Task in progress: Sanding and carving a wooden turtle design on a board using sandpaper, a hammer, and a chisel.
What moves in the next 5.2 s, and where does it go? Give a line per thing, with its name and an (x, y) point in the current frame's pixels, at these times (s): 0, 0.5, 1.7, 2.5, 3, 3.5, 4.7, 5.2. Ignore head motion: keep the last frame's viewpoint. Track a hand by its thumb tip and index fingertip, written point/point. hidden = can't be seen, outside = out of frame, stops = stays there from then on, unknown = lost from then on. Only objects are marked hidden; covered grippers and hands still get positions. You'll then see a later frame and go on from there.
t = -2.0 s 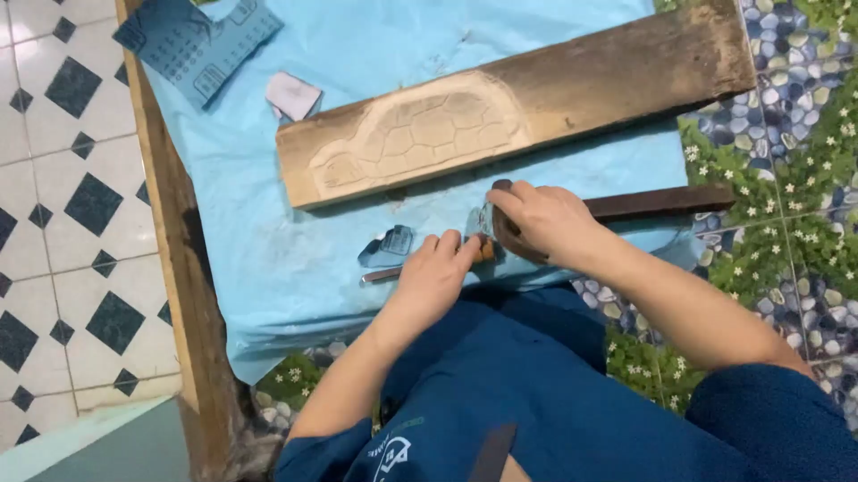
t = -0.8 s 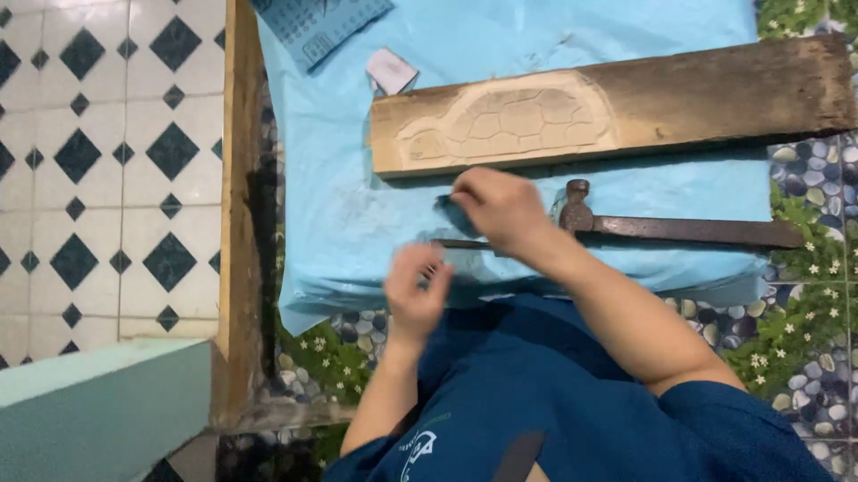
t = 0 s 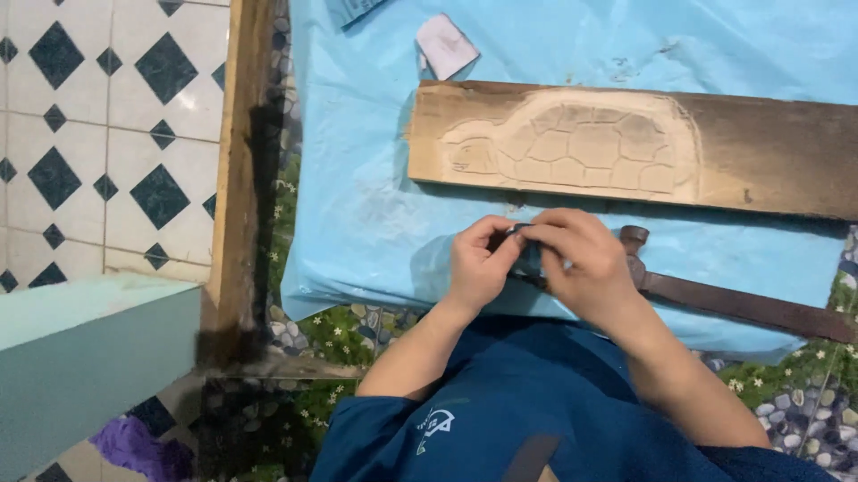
small blue-and-dark sandpaper piece: (526, 244) (595, 216) (536, 135) (546, 122) (541, 133) (542, 138) (569, 117) (566, 114)
left hand: (524, 231)/(523, 232) (568, 242)/(564, 218) (444, 71)/(447, 61) (453, 77)/(446, 73) (486, 97)/(473, 92) (500, 194)/(490, 85) stops
right hand: (542, 234)/(522, 234) (590, 221)/(581, 192) (530, 153)/(527, 144) (540, 112)/(538, 122) (531, 124)/(530, 125) (536, 132)/(537, 133) (561, 112)/(566, 117) (558, 107)/(569, 108)

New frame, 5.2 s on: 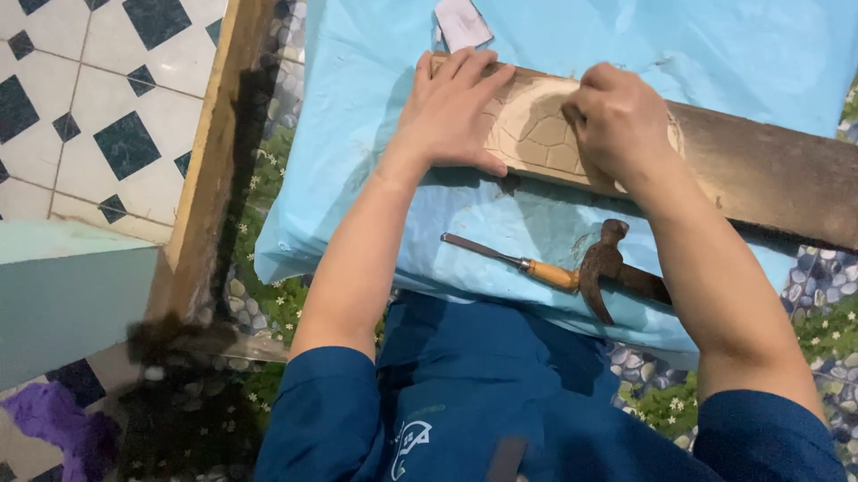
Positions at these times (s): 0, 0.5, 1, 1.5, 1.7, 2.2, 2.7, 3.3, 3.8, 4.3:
small blue-and-dark sandpaper piece: (574, 112) (576, 109) (562, 126) (575, 126) (559, 121) (567, 125) (587, 125) (578, 134) (572, 138) (538, 138)
right hand: (568, 104)/(577, 107) (574, 98)/(570, 101) (556, 112)/(558, 121) (569, 121)/(568, 130) (549, 116)/(554, 119) (556, 119)/(566, 122) (584, 117)/(591, 119) (577, 128)/(583, 137) (581, 133)/(582, 142) (537, 136)/(549, 146)

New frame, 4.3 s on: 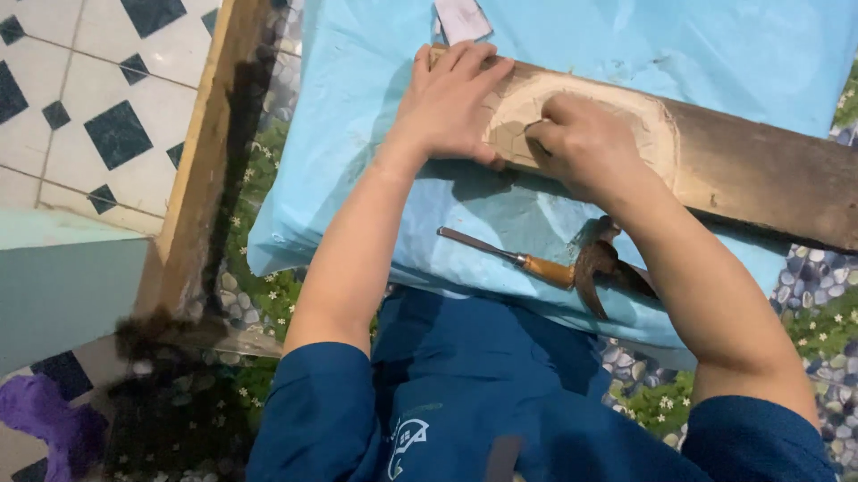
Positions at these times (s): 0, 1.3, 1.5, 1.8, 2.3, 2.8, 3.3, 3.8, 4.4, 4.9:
small blue-and-dark sandpaper piece: (538, 134) (556, 121) (535, 131) (537, 133) (520, 127) (507, 118) (525, 134) (511, 123) (510, 123) (508, 140)
right hand: (537, 132)/(549, 143) (562, 119)/(570, 127) (552, 132)/(559, 140) (549, 130)/(558, 139) (518, 120)/(537, 128) (507, 128)/(525, 134) (524, 135)/(552, 150) (522, 119)/(545, 142) (496, 139)/(532, 146) (500, 142)/(533, 146)

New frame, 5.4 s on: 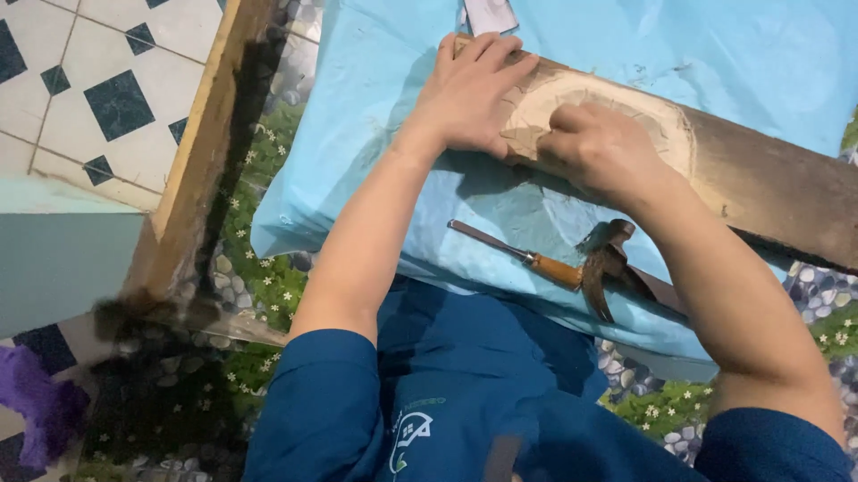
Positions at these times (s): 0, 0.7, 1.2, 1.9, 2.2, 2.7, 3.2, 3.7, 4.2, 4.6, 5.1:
small blue-and-dark sandpaper piece: (544, 150) (540, 150) (527, 134) (522, 137) (557, 134) (537, 139) (539, 153) (565, 138) (557, 157) stops
right hand: (539, 153)/(563, 155) (558, 150)/(558, 164) (516, 144)/(540, 148) (527, 143)/(521, 145) (567, 131)/(577, 136) (529, 136)/(561, 146) (569, 152)/(562, 164) (571, 121)/(581, 141) (568, 161)/(568, 160) (580, 159)/(574, 163) (576, 159)/(567, 164)

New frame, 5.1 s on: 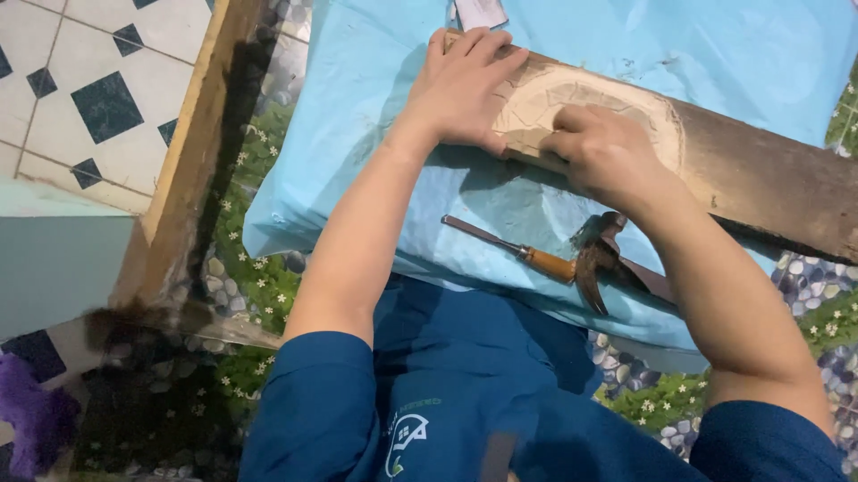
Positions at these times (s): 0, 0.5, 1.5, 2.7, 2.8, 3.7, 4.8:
small blue-and-dark sandpaper piece: (548, 151) (555, 159) (585, 167) (575, 147) (583, 146) (613, 164) (608, 185)
right hand: (569, 154)/(560, 159) (583, 163)/(570, 165) (619, 171)/(609, 174) (571, 131)/(569, 143) (578, 132)/(582, 144) (624, 162)/(621, 177) (624, 180)/(601, 178)

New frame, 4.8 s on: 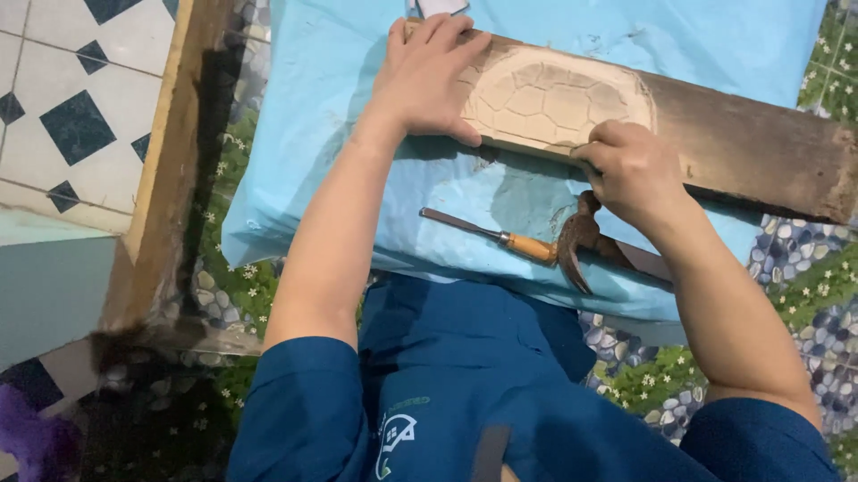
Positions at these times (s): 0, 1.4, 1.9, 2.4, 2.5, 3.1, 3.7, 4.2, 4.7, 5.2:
small blue-and-dark sandpaper piece: (585, 163) (616, 106) (587, 139) hidden hidden hidden (633, 156) (628, 146) (624, 144) (637, 131)
right hand: (600, 158)/(577, 157) (604, 109)/(605, 98) (586, 128)/(587, 133) (616, 158)/(610, 157) (604, 159)/(595, 156) (619, 163)/(605, 163) (638, 154)/(643, 164) (621, 136)/(628, 137) (625, 138)/(628, 139) (635, 136)/(635, 140)

